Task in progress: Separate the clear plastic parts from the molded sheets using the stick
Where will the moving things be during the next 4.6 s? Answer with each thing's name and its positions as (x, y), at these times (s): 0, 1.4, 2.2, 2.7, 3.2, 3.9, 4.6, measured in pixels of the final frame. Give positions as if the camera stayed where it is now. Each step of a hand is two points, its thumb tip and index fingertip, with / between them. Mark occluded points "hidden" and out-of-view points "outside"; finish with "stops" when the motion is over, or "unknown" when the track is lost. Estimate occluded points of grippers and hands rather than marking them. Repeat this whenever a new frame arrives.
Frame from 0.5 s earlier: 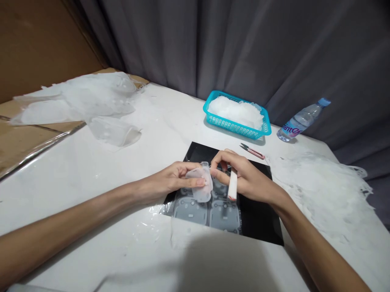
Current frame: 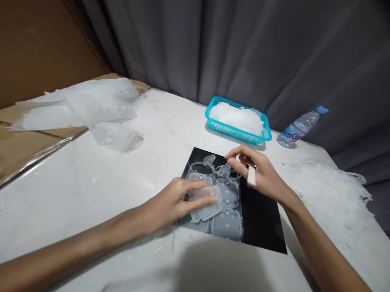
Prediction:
white flat stick: (251, 175) (376, 191) (270, 218) (266, 215) (274, 226) (267, 243) (274, 219)
clear plastic part: (228, 193) (228, 193) (228, 193) (228, 193) (228, 193) (228, 193) (220, 190)
left hand: (217, 199)/(205, 205) (217, 178)/(213, 155) (229, 215)/(232, 180) (232, 213)/(235, 178) (232, 216)/(233, 178) (232, 214)/(232, 171) (224, 175)/(224, 183)
right hand: (226, 162)/(226, 160) (381, 167)/(348, 167) (241, 207)/(239, 209) (239, 204)/(238, 207) (245, 210)/(242, 210) (237, 203)/(228, 194) (238, 211)/(223, 202)

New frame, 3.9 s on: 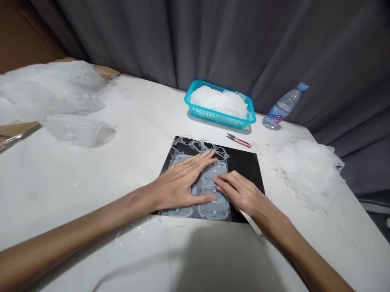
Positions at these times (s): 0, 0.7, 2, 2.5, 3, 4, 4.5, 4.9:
white flat stick: (250, 221) (252, 198) (235, 183) (231, 179) (231, 196) (239, 197) (230, 196) (228, 194)
clear molded plastic sheet: (199, 183) (195, 186) (197, 189) (200, 189) (202, 193) (213, 191) (209, 188) (207, 186)
clear plastic part: (214, 173) (199, 176) (194, 177) (197, 176) (197, 174) (195, 174) (190, 154) (205, 89)
left hand: (216, 200)/(216, 158) (205, 161)/(207, 171) (203, 165)/(200, 169) (189, 145)/(206, 161) (187, 144)/(205, 161) (182, 141)/(204, 161) (197, 153)/(198, 142) (218, 71)/(210, 67)
right hand: (221, 188)/(212, 181) (217, 195)/(202, 188) (228, 162)/(227, 161) (231, 159)/(230, 163) (213, 183)/(219, 182) (221, 197)/(234, 192) (214, 194)/(232, 191) (213, 194)/(228, 188)

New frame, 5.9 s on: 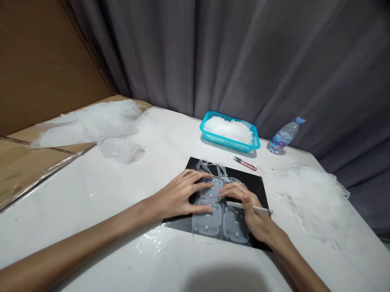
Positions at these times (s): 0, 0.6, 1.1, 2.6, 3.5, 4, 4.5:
white flat stick: (249, 208) (241, 212) (239, 213) (244, 223) (249, 219) (239, 222) (236, 226)
right hand: (244, 194)/(220, 202) (218, 205)/(218, 207) (217, 205)/(215, 207) (225, 210)/(221, 211) (227, 208)/(223, 209) (219, 207)/(216, 208) (217, 206)/(213, 197)

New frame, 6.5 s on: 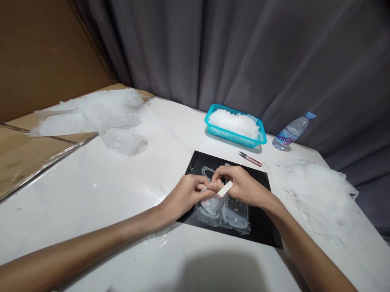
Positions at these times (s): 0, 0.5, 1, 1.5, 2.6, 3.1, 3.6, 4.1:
white flat stick: (225, 189) (222, 179) (241, 175) (235, 189) (244, 193) (245, 193) (248, 192) (249, 192)
clear plastic part: (210, 195) (214, 193) (212, 197) (208, 192) (211, 187) (212, 187) (215, 185) (214, 188)
left hand: (217, 192)/(208, 198) (220, 191)/(207, 203) (217, 192)/(207, 196) (212, 188)/(203, 195) (210, 188)/(211, 190) (208, 191)/(209, 193) (210, 184)/(206, 185) (218, 191)/(212, 185)
right hand: (210, 186)/(216, 188) (219, 180)/(217, 182) (225, 168)/(230, 171) (219, 185)/(219, 189) (223, 183)/(222, 185) (224, 184)/(223, 186) (226, 181)/(228, 184) (227, 181)/(228, 185)

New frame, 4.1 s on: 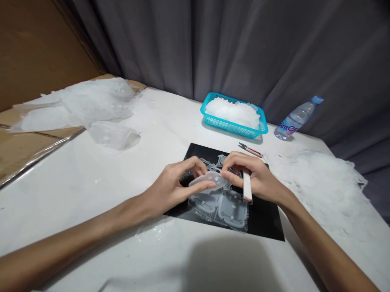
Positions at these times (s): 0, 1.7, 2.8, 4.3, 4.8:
white flat stick: (247, 186) (363, 160) (277, 209) (269, 213) (275, 213)
clear molded plastic sheet: (219, 200) (221, 183) (222, 174) stops
left hand: (214, 185)/(207, 179) (217, 201)/(206, 185) (220, 218)/(235, 196) (223, 222)/(233, 197) (223, 224)/(233, 198)
right hand: (223, 175)/(225, 179) (347, 156)/(354, 166) (247, 199)/(243, 202) (240, 199)/(236, 201) (245, 202)/(240, 202)

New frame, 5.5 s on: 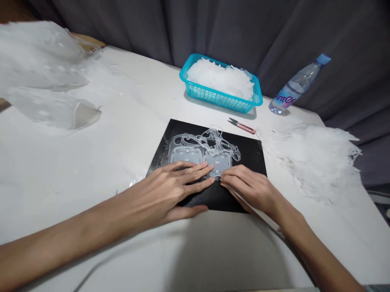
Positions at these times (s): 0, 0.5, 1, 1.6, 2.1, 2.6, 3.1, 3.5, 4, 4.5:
white flat stick: (251, 210) (248, 207) (232, 218) (283, 166) (272, 208) (291, 202) (221, 202) (229, 200) (229, 203) (283, 153)
clear molded plastic sheet: (204, 156) (203, 154) (201, 151) (209, 154) (211, 160) (213, 153) (208, 161) (212, 164) (212, 170) (207, 167)
clear plastic part: (217, 165) (217, 165) (209, 161) (230, 152) (207, 162) (218, 158) (222, 168) (228, 162) (231, 165) (257, 154)
left hand: (205, 210)/(219, 182) (205, 192)/(210, 187) (212, 176)/(210, 188) (206, 183)/(194, 193) (210, 174)/(207, 166) (215, 163)/(209, 150) (218, 160)/(205, 158) (221, 161)/(216, 154) (225, 165)/(220, 161) (215, 167)/(210, 161)
right hand: (228, 183)/(218, 185) (223, 181)/(216, 173) (211, 187)/(206, 178) (251, 149)/(242, 153) (229, 192)/(219, 186) (250, 171)/(228, 159) (216, 177)/(216, 158) (232, 172)/(228, 175) (230, 172)/(224, 173) (269, 143)/(269, 154)

